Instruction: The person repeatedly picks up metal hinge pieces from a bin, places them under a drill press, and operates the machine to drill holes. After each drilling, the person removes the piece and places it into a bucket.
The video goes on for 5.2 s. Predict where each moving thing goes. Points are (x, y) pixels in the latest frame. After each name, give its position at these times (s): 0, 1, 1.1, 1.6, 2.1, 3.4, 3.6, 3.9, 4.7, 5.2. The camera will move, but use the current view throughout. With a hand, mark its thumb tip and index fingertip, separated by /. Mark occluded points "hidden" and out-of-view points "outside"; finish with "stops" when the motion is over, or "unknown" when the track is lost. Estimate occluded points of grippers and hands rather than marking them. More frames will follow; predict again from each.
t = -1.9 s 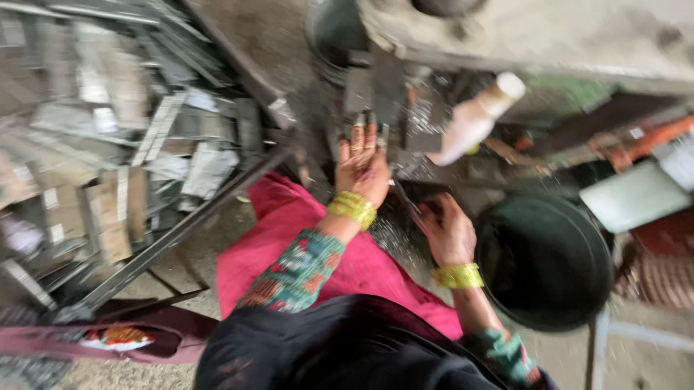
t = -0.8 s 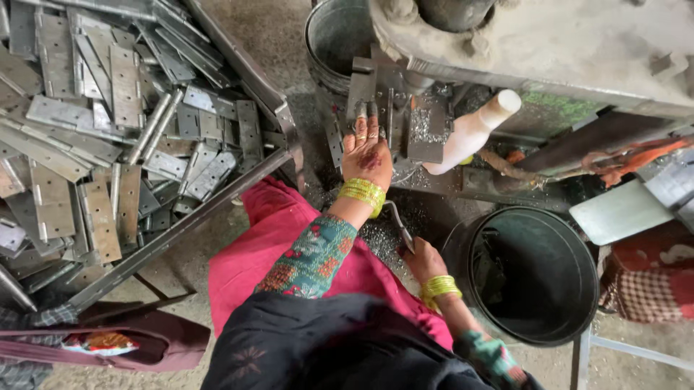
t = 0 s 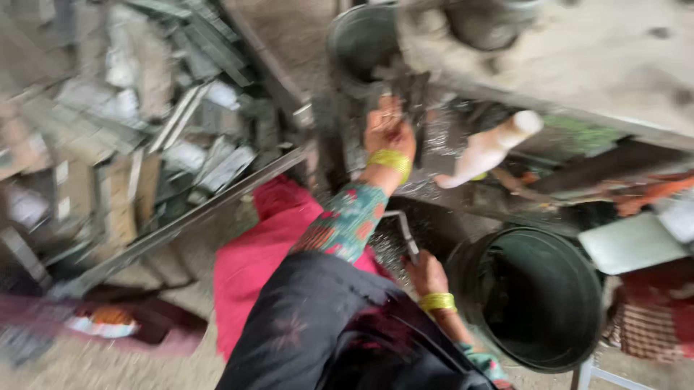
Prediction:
bent metal feed lever: (408, 236) (407, 216) (406, 211) (430, 239) (414, 221) (411, 226) (407, 237) (404, 238) (408, 228) (419, 222)
steel hinge with holes: hidden (272, 157) (333, 181) (439, 213) (400, 105) (405, 114) (402, 114) (402, 102) (406, 86) (403, 142)
left hand: (403, 117)/(400, 103) (272, 167)/(272, 142) (326, 184)/(325, 158) (424, 217)/(428, 208) (394, 153)/(391, 126) (397, 150)/(392, 130) (397, 150)/(393, 140) (401, 135)/(398, 127) (399, 119)/(393, 104) (396, 186)/(391, 162)
right hand: (400, 255)/(415, 260) (426, 226)/(438, 208) (418, 226)/(434, 202) (446, 239)/(446, 216) (421, 233)/(435, 217) (409, 254)/(420, 255) (401, 253)/(414, 256) (404, 251)/(416, 252) (406, 257)/(417, 258) (434, 224)/(456, 206)

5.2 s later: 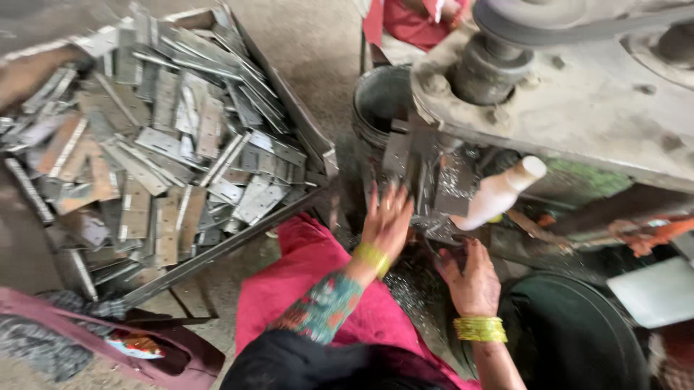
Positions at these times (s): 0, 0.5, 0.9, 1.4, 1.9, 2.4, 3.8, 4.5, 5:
bent metal feed lever: (432, 251) (442, 258) (435, 237) (430, 254) (429, 253) (425, 249) (424, 259) (428, 260) (430, 251)
steel hinge with holes: (418, 179) (427, 150) (426, 157) (424, 153) (425, 151) (421, 146) (420, 131) hidden hidden
steel hinge with holes: (219, 159) (219, 159) (219, 159) (219, 159) (219, 159) (219, 159) (219, 159) (219, 159) (222, 118)
left hand: (411, 218)/(407, 196) (436, 188)/(435, 177) (422, 205)/(414, 183) (425, 176)/(421, 163) (417, 187)/(410, 180) (405, 181)/(404, 157) (419, 156)/(413, 137) (338, 190)/(333, 178) (235, 135)/(235, 130)
right hand: (446, 254)/(467, 238) (456, 256)/(460, 245) (454, 249)/(459, 242) (433, 272)/(450, 261) (431, 277)/(443, 274) (425, 281)/(437, 280) (419, 283)/(432, 286) (448, 268)/(458, 258) (449, 257)/(454, 249)

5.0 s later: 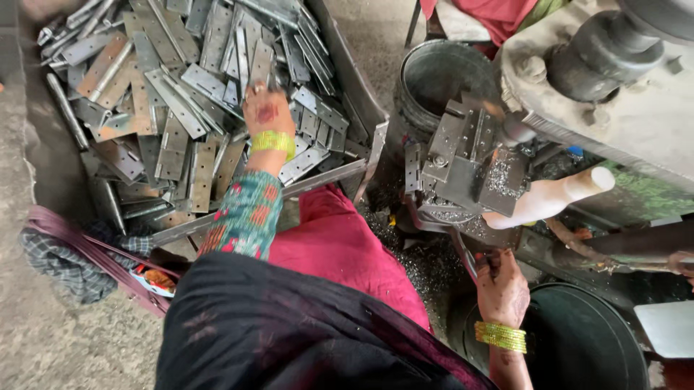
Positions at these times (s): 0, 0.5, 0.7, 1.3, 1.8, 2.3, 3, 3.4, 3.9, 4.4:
bent metal feed lever: (465, 255) (480, 280) (480, 280) (480, 280) (461, 258) (460, 258) (456, 268) (460, 261) (450, 266) (446, 268)
steel hinge with holes: (271, 85) (421, 218) (430, 235) (418, 239) (451, 189) (468, 155) (464, 162) (466, 165) (467, 154) (462, 150)
left hand: (278, 103)/(278, 99) (412, 211)/(426, 192) (432, 238)/(431, 217) (418, 253)/(410, 215) (455, 208)/(459, 197) (447, 213)/(453, 193) (449, 231)/(452, 201) (448, 209)/(448, 190) (454, 194)/(453, 180) (455, 185)/(453, 168)
right hand: (484, 263)/(490, 256) (427, 250)/(436, 225) (435, 264)/(441, 247) (443, 261)/(436, 242) (469, 271)/(481, 257) (459, 277)/(472, 262) (456, 280)/(466, 263) (458, 280)/(471, 263) (443, 282)/(455, 286) (438, 284)/(450, 288)

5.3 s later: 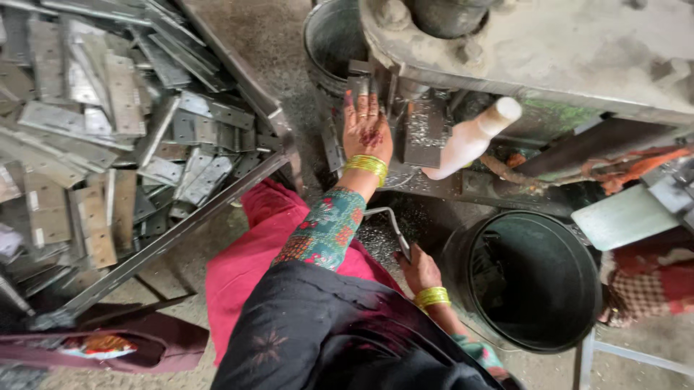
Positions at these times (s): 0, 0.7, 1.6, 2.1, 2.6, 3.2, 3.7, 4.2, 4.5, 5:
bent metal feed lever: (398, 234) (403, 227) (402, 221) (396, 230) (397, 230) (398, 223) (394, 229) (403, 228) (402, 220) (421, 199)
steel hinge with holes: (383, 92) (404, 142) (381, 123) (376, 119) (375, 109) (378, 103) (374, 88) hidden hidden hidden
steel hinge with holes: (158, 131) (158, 131) (158, 131) (158, 131) (158, 131) (158, 131) (158, 131) (158, 131) (147, 125) (244, 180)
left hand: (381, 114)/(376, 103) (397, 170)/(410, 148) (346, 150)/(347, 137) (376, 155)/(373, 143) (377, 146)/(373, 134) (377, 139)/(374, 125) (377, 118)/(371, 104) (253, 169)/(246, 154) (151, 138)/(143, 125) (229, 180)/(237, 148)
right hand: (396, 252)/(409, 252) (420, 227)/(436, 205) (410, 229)/(423, 211) (393, 248)/(407, 249) (394, 247)/(409, 248) (397, 246)/(408, 247) (397, 251)/(407, 251) (422, 222)/(429, 208) (424, 213)/(430, 203) (334, 241)/(338, 203)

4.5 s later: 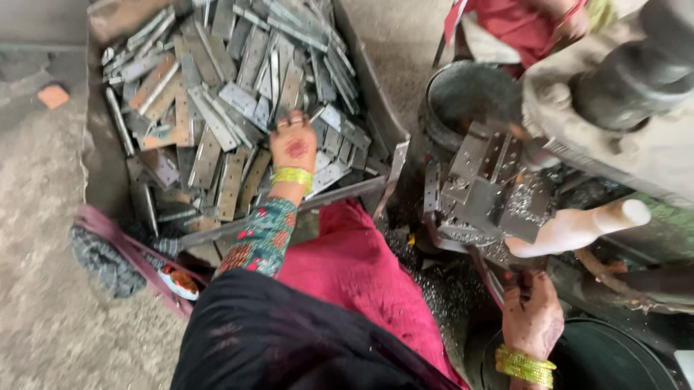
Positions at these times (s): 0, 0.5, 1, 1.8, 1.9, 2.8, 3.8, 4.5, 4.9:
bent metal feed lever: (488, 277) (520, 264) (520, 264) (490, 268) (483, 266) (465, 284) (463, 286) (467, 281) (471, 282)
steel hinge with holes: (301, 119) (365, 186) (428, 259) (481, 170) (482, 168) (486, 165) (492, 157) (495, 152) (486, 152)
left hand: (301, 130)/(300, 118) (356, 183)/(373, 160) (428, 259)/(433, 246) (465, 225)/(469, 206) (467, 225)/(472, 207) (477, 202)/(477, 185) (481, 190)/(484, 177) (485, 176)/(483, 161) (475, 196)/(478, 179)
right hand: (513, 279)/(521, 272) (421, 269)/(440, 236) (429, 289)/(435, 262) (499, 289)/(508, 270) (495, 294)/(503, 274) (457, 305)/(470, 307) (454, 304)/(466, 310) (459, 308)/(469, 313) (474, 300)/(493, 295)

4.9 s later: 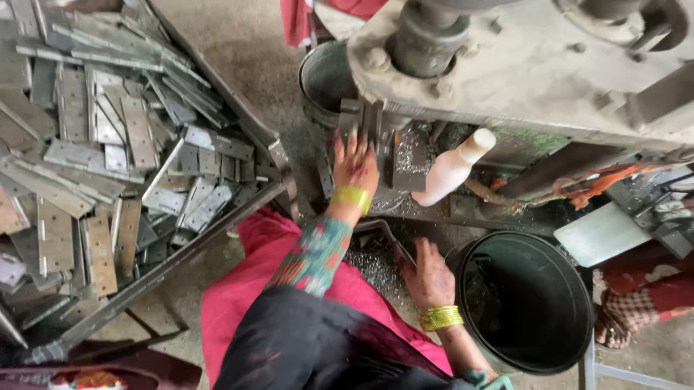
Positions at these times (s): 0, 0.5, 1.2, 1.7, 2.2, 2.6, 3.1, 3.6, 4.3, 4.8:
bent metal feed lever: (397, 247) (403, 238) (397, 235) (400, 233) (395, 248) (397, 253) (396, 250) (397, 248) (406, 237) (396, 241)
steel hinge with holes: (371, 125) (394, 144) (379, 132) (381, 134) (375, 135) (378, 131) (377, 127) (379, 117) hidden hidden
steel hinge with holes: (164, 167) (164, 167) (164, 167) (164, 167) (164, 167) (164, 167) (164, 167) (164, 167) (164, 167) (135, 163)
left hand: (372, 168)/(370, 152) (401, 171)/(403, 156) (381, 166)/(377, 150) (374, 167)/(367, 152) (371, 171)/(368, 159) (378, 158)/(375, 142) (377, 159)/(376, 148) (377, 151)/(374, 137) (194, 163)/(189, 154) (166, 171)/(159, 152)
right hand: (404, 262)/(419, 251) (417, 235)/(425, 224) (406, 253)/(418, 250) (404, 261)/(418, 261) (396, 267)/(406, 269) (400, 266)/(411, 267) (392, 264)/(406, 267) (395, 275)/(405, 275) (423, 228)/(431, 221) (411, 242)/(414, 230)

